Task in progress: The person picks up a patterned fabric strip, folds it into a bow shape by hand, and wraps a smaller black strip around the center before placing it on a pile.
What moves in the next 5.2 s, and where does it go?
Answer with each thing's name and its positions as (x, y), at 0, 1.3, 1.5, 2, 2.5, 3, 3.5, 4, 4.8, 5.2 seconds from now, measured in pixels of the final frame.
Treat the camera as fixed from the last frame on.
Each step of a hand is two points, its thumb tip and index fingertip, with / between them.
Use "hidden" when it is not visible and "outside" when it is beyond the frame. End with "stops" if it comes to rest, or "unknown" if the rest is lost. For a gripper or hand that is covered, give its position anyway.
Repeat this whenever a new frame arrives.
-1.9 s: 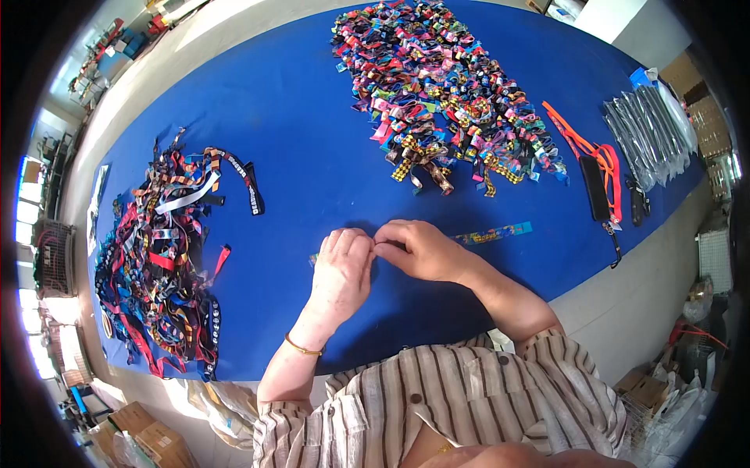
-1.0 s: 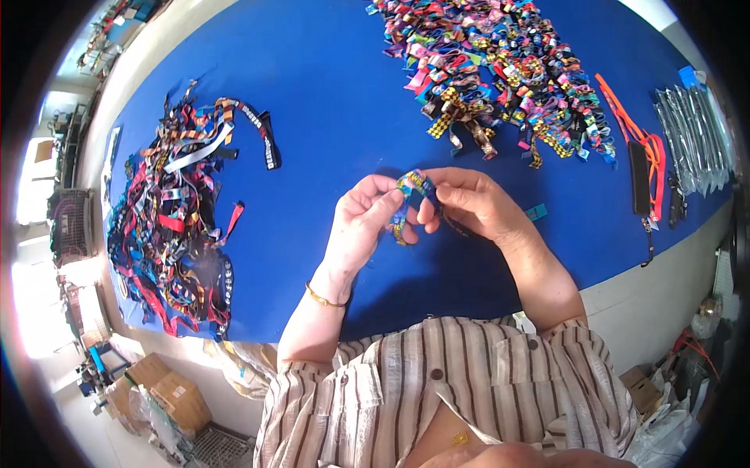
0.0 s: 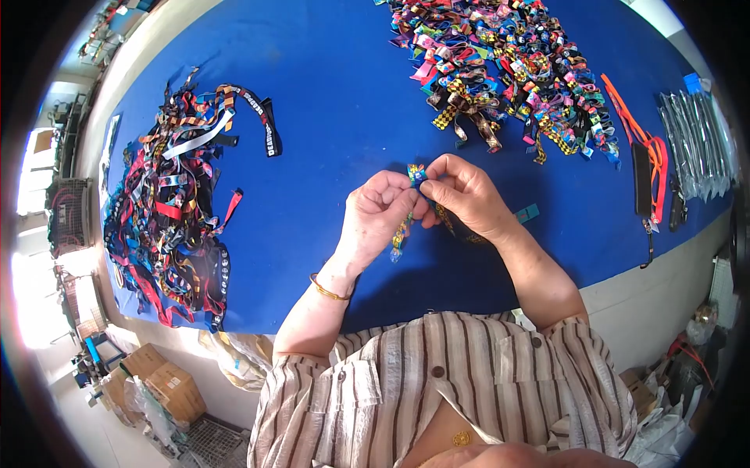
blue and yellow patterned fabric strip: (418, 180) (413, 190) (413, 198) (400, 196) (399, 188) (415, 187) (400, 195) (400, 224) (406, 216) (415, 189)
left hand: (413, 191)/(417, 189) (405, 186)/(404, 185) (391, 177)/(393, 180) (367, 166)/(376, 171) (356, 165)/(369, 166) (371, 173)/(384, 171) (363, 165)/(370, 176) (378, 184)/(378, 203) (386, 179)/(394, 193) (367, 168)/(380, 175)
right hand: (426, 186)/(424, 185) (416, 210)/(416, 189) (412, 220)/(411, 193) (416, 215)/(407, 182) (420, 201)/(414, 178) (428, 181)/(418, 190) (422, 184)/(421, 194) (422, 192)/(415, 187) (425, 184)/(421, 180) (450, 159)/(443, 162)

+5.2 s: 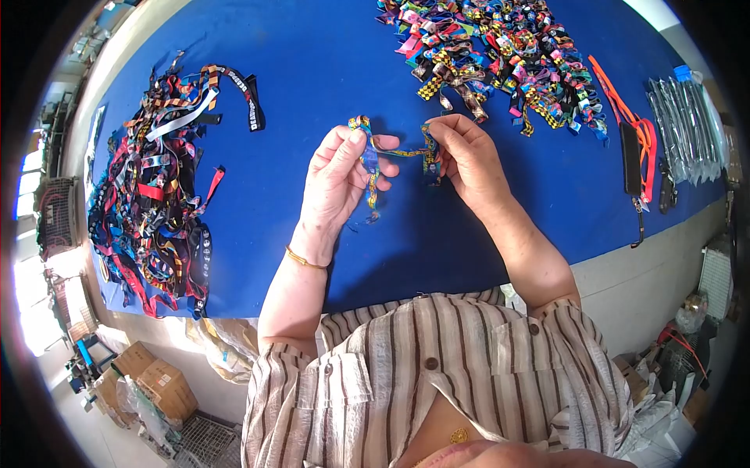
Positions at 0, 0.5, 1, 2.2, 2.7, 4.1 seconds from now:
blue and yellow patterned fabric strip: (400, 153) (400, 162) (392, 169) (398, 170) stops
left hand: (350, 132)/(363, 139) (348, 136)/(363, 139) (380, 144)/(393, 156) (394, 166)/(398, 168) (402, 163)/(401, 169) (393, 171)/(374, 166)
right hand: (435, 124)/(429, 128) (425, 131)/(424, 134) (418, 141)/(413, 138) (404, 157)/(401, 153) (410, 153)/(409, 158) (406, 184)/(402, 156)

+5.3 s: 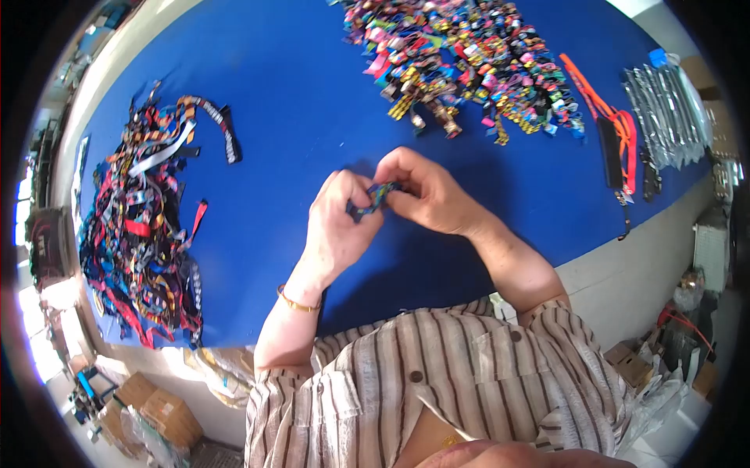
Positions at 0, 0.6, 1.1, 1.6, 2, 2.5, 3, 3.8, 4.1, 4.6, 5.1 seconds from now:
blue and yellow patterned fabric strip: (377, 195) (376, 189) (379, 189) (379, 191) (387, 199) (384, 202) (388, 206) (394, 203) (387, 195) (393, 180) (386, 181)
left hand: (371, 209)/(358, 203) (373, 199)/(358, 201) (376, 202)/(357, 203) (370, 200)/(357, 206) (378, 213)/(375, 215) (376, 211)/(380, 210) (377, 217)/(380, 213) (376, 213)/(379, 212) (374, 210)/(379, 206) (375, 210)/(385, 198) (367, 201)/(391, 202)
right hand: (387, 199)/(380, 180) (387, 201)/(379, 176) (390, 207)/(383, 178) (388, 209)/(379, 184) (385, 175)/(383, 191) (387, 193)/(389, 196) (393, 198)/(394, 199) (391, 185)/(392, 197) (394, 181)/(393, 191) (408, 155)/(412, 157) (404, 161)/(407, 159)

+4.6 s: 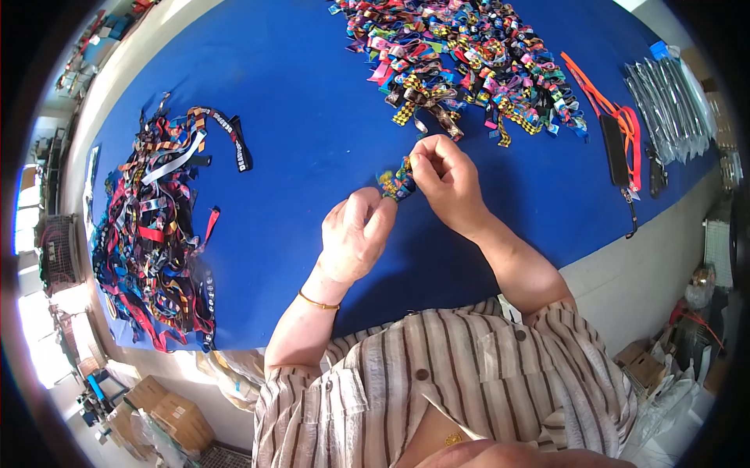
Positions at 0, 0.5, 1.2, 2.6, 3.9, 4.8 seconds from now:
blue and yellow patterned fabric strip: (397, 185) (390, 185) (369, 196) (378, 198) (379, 180) (377, 189)
left hand: (381, 214)/(390, 202) (373, 205)/(395, 206) (386, 201)/(372, 174) (380, 207)/(368, 178) (371, 188)/(375, 176) (367, 186)/(372, 183)
right hand: (411, 160)/(415, 162) (408, 166)/(410, 164) (390, 184)/(394, 181) (392, 194)/(389, 185) (394, 171)/(391, 170) (385, 185)/(386, 189)

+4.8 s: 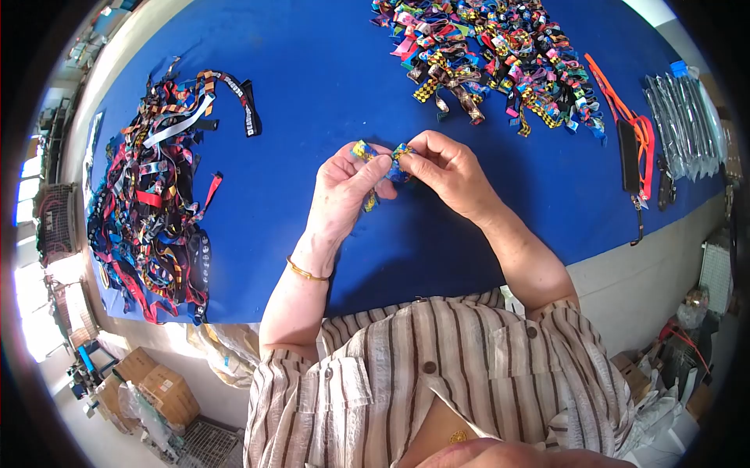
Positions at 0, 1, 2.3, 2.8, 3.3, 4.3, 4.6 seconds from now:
left hand: (384, 158)/(389, 156) (409, 186)/(410, 183) (372, 150)/(385, 159) (380, 153)/(390, 158) (393, 174)/(393, 167) (396, 170)/(394, 154) (388, 165)/(397, 158)
right hand: (403, 159)/(403, 164) (403, 165)/(404, 167) (407, 162)/(401, 162) (409, 162)/(402, 161) (416, 156)/(414, 156) (412, 158)/(405, 151) (424, 140)/(417, 136)

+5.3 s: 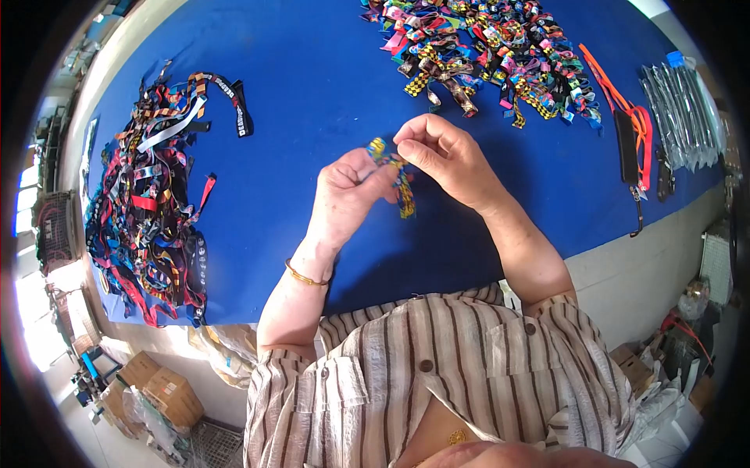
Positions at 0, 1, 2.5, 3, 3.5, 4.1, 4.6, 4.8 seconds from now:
blue and yellow patterned fabric strip: (395, 164) (391, 161) (394, 153) (392, 151) (367, 144) (374, 143) (380, 146) (387, 151)
left hand: (393, 171)/(389, 177) (337, 147)/(337, 143) (395, 188)/(394, 162) (395, 192)/(393, 161) (395, 193)/(390, 162) (396, 195)/(392, 163) stops
right hand: (398, 147)/(400, 150) (432, 131)/(442, 136) (413, 145)/(428, 137) (406, 137)/(413, 125) (374, 137)/(374, 132) (380, 129)/(382, 125) (399, 149)/(411, 140) (400, 150)/(412, 139)

